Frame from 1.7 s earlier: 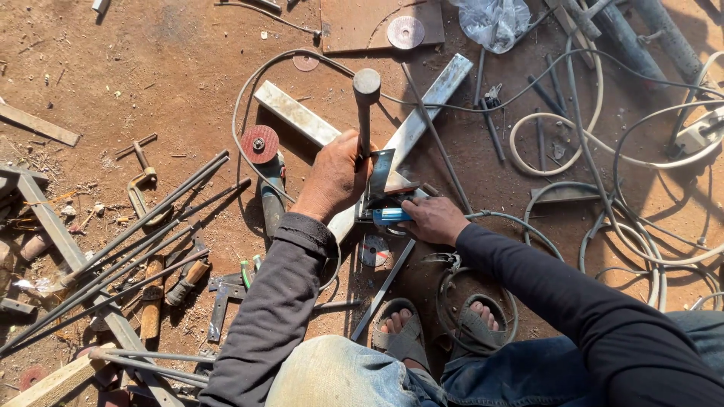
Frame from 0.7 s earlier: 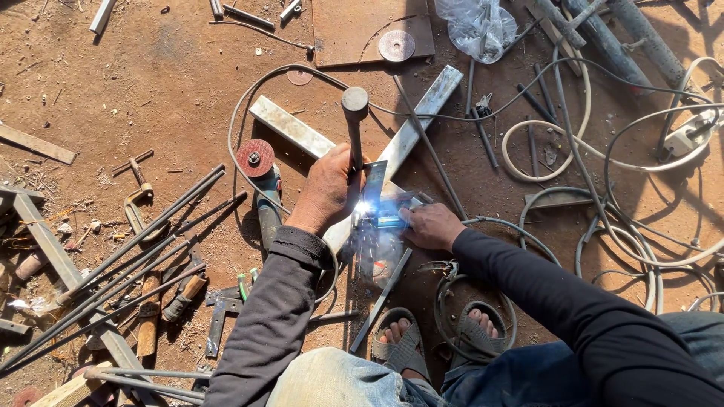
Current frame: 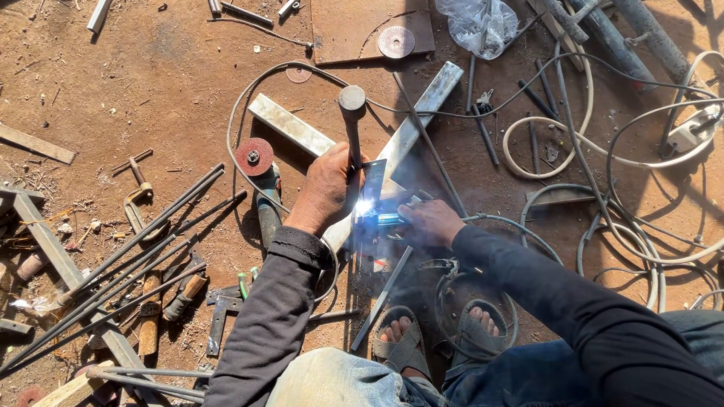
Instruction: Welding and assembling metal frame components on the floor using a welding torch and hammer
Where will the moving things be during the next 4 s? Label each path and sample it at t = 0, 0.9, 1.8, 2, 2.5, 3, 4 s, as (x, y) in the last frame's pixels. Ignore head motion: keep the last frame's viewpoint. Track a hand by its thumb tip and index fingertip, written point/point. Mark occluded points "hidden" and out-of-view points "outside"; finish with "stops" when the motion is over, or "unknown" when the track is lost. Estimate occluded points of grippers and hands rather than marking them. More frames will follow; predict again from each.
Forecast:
blue electrode holder: (389, 219) (389, 214) (385, 220) (388, 217) (390, 217) (389, 216) (591, 170)
right hand: (405, 229)/(405, 214) (400, 231)/(401, 212) (397, 229)/(401, 211) (398, 227)/(403, 211) (399, 226)/(404, 213) (402, 222)/(398, 209) (598, 199)/(591, 188)

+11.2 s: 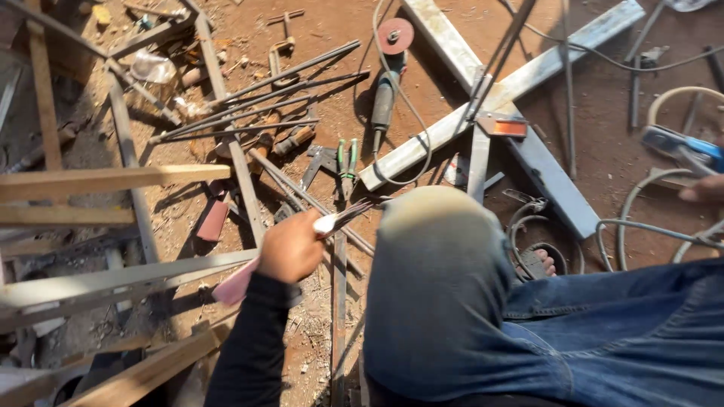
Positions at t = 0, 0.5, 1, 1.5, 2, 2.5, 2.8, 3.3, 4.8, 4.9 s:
blue electrode holder: (686, 148) (704, 170) outside outside outside outside outside outside outside outside
red electrode box: (251, 271) (301, 148) (320, 153) (307, 149) stops
thin welding electrode: hidden hidden hidden hidden (394, 146) (543, 112) (510, 104) (570, 130) (654, 156) (663, 128)
left hand: (315, 247)/(316, 232) (336, 157)/(339, 155) (381, 195)/(382, 192) (424, 211)/(422, 211) (413, 126)/(416, 125) (533, 122)/(572, 114) (507, 109)/(524, 99) (550, 135)/(569, 131) (489, 119)/(502, 38) (499, 123)/(530, 41)

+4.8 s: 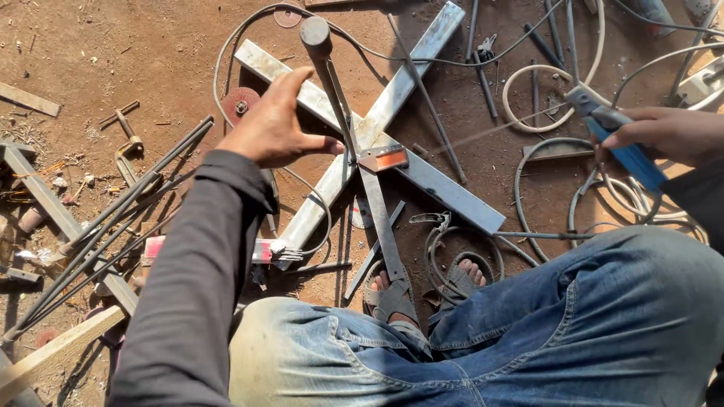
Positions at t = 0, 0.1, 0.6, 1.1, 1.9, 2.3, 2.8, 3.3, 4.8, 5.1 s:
blue electrode holder: (617, 138) (622, 136) (598, 143) (578, 150) (517, 174) (525, 165) stops
thin welding electrode: (498, 129) (494, 102) (483, 114) (483, 110) (491, 89) (494, 108) stops
dark steel rod: (427, 99) (427, 99) (427, 99) (427, 99) (427, 99) (427, 99) (421, 95) (443, 58) (407, 56) (390, 75)
left hand: (337, 155)/(314, 68) (349, 153)/(342, 64) (365, 149)/(345, 107) (363, 149)/(343, 106) (362, 151)/(340, 114) (356, 160)/(335, 120) (358, 146)/(334, 112) (345, 155)/(338, 100) (322, 89)/(283, 44) (353, 118)/(330, 84)
right hand: (613, 142)/(599, 147) (625, 133)/(602, 139) (600, 144)/(589, 143) (578, 146)/(568, 152) (535, 170)/(542, 186) (535, 159)/(561, 167) (433, 131)/(443, 122) (437, 81)/(438, 76) (399, 90)/(404, 103) (389, 108)/(395, 117)

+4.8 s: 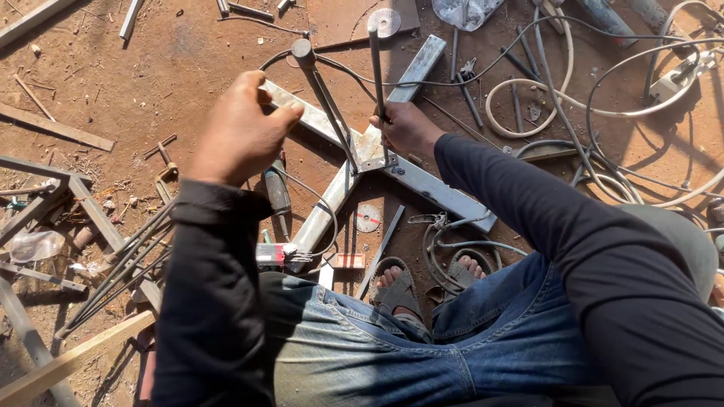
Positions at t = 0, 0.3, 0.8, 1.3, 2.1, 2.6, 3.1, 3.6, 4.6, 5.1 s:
dark steel rod: (379, 90) (365, 106) (345, 115) (388, 73) (384, 95) (360, 104) (343, 112) (339, 112) (342, 121) (342, 120)
left hand: (296, 116)/(266, 84) (327, 140)/(309, 114) (330, 126)/(325, 115) (323, 125)/(317, 121) (316, 110)/(309, 107) (319, 105)/(312, 100) (324, 106)/(316, 106) (331, 104)/(312, 86) (339, 101)/(319, 98) (338, 99)/(320, 96)
right hand: (373, 119)/(379, 129) (365, 134)/(371, 141) (352, 144)/(365, 147) (381, 101)/(377, 105) (380, 113)/(382, 106) (368, 138)/(372, 132) (358, 144)/(365, 142) (355, 144)/(361, 143) (354, 148)/(361, 146) (355, 152)/(360, 145)

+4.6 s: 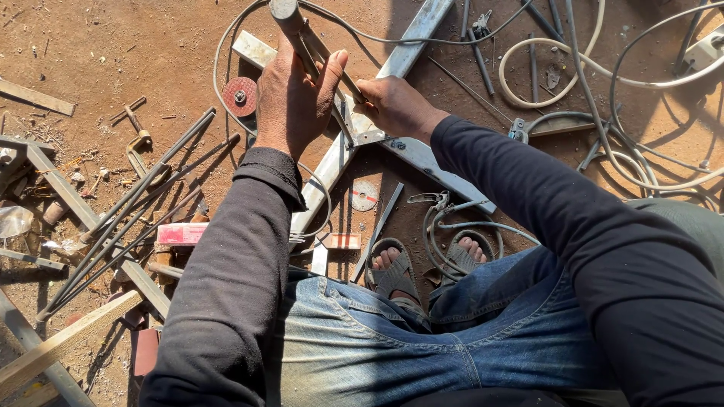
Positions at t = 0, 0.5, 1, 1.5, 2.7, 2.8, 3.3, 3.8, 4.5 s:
steel try square with orange handle: (324, 252) (324, 252) (324, 252) (324, 252) (325, 280) (307, 289) (358, 195) (430, 8) (319, 84)
dark steel rod: (344, 77) (344, 76) (348, 91) (352, 83) stops
left hand: (341, 52)/(317, 48) (339, 50)/(318, 45) (336, 56)/(312, 57) (160, 116)/(134, 80) (326, 293)/(315, 279) (300, 308)/(298, 305) (388, 209)/(378, 213) (265, 23)/outside (226, 110)/(220, 75)
right hand: (358, 108)/(366, 106) (358, 113)/(364, 105) (443, 110)/(440, 93) (473, 125)/(474, 118) (472, 107)/(476, 99) (466, 89)/(465, 79) (472, 163)/(418, 138) (500, 28)/(455, 22) (345, 103)/(346, 105)

